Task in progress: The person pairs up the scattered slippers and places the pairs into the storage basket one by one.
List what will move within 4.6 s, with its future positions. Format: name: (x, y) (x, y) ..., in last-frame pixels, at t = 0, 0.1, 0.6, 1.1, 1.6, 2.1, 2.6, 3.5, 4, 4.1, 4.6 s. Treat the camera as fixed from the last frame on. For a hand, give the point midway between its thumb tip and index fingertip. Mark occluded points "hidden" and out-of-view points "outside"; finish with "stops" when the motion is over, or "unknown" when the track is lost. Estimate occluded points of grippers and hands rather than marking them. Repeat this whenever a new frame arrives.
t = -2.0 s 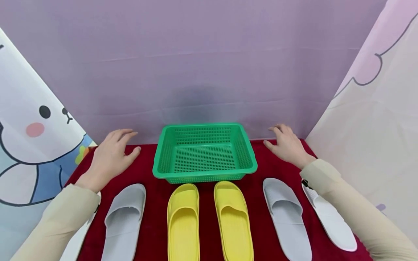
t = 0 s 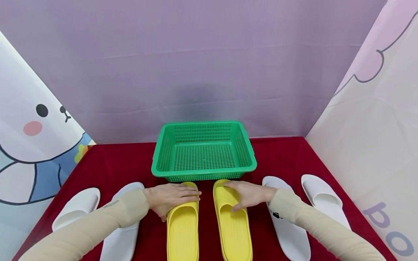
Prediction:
yellow slipper: (183, 222) (183, 222) (183, 222) (184, 221) (182, 220) (183, 220) (184, 216) (177, 165) (178, 152) (179, 153) (183, 153)
yellow slipper: (233, 220) (232, 220) (233, 220) (234, 219) (233, 219) (240, 219) (244, 217) (237, 165) (234, 146) stops
left hand: (182, 213) (183, 213) (183, 213) (179, 212) (173, 211) (170, 211) (171, 205) (164, 166) (168, 155) (170, 155) (176, 155)
right hand: (226, 197) (225, 198) (226, 198) (228, 197) (232, 197) (240, 195) (246, 190) (249, 148) (246, 135) (245, 136) (240, 136)

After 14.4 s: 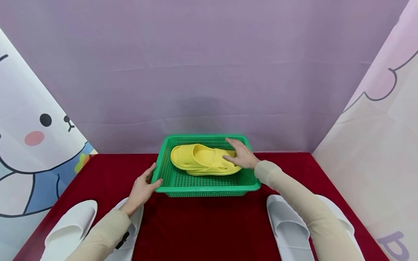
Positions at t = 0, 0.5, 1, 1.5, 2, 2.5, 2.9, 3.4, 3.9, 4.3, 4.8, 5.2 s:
light gray slipper: (131, 235) (131, 235) (131, 235) (131, 235) (131, 235) (131, 235) (131, 235) (116, 244) (114, 243) (115, 250) (126, 243) (130, 237)
light gray slipper: (291, 233) (291, 233) (291, 233) (291, 233) (291, 233) (291, 233) (291, 233) (292, 235) (292, 236) (293, 232) (298, 224) (294, 205)
left hand: (157, 171) (157, 171) (157, 170) (149, 170) (138, 191) (120, 209) (118, 223) (126, 226) (121, 224) (118, 233) (117, 222) (120, 211)
right hand: (223, 147) (224, 146) (233, 145) (247, 154) (261, 192) (278, 213) (281, 217) (283, 215) (284, 215) (287, 210) (296, 197) (300, 180)

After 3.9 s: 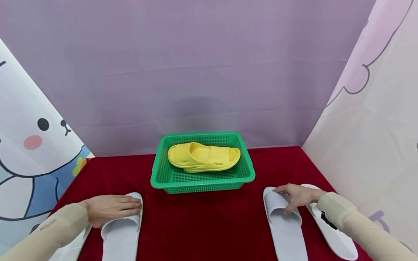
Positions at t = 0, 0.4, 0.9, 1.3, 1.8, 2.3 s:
light gray slipper: (121, 231) (124, 236) (134, 228) (141, 217) (147, 171) (161, 160)
light gray slipper: (285, 224) (286, 220) (291, 212) (286, 195) (270, 175) (261, 164)
left hand: (123, 222) (121, 229) (120, 218) (123, 206) (131, 172) (143, 163)
right hand: (278, 203) (280, 199) (288, 185) (290, 170) (283, 154) (279, 146)

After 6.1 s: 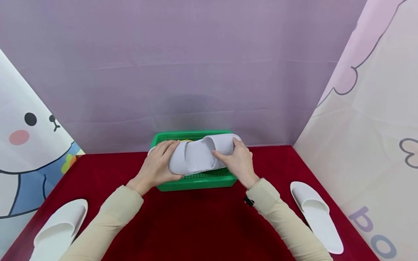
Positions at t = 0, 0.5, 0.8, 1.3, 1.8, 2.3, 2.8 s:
light gray slipper: (189, 157) (188, 160) (186, 162) (186, 167) (188, 167) stops
light gray slipper: (217, 150) (216, 154) (215, 159) (217, 166) (214, 166) stops
left hand: (180, 159) (178, 161) (177, 164) (177, 168) (181, 168) (185, 167) (186, 166)
right hand: (222, 145) (223, 147) (222, 157) (224, 166) (221, 167) stops

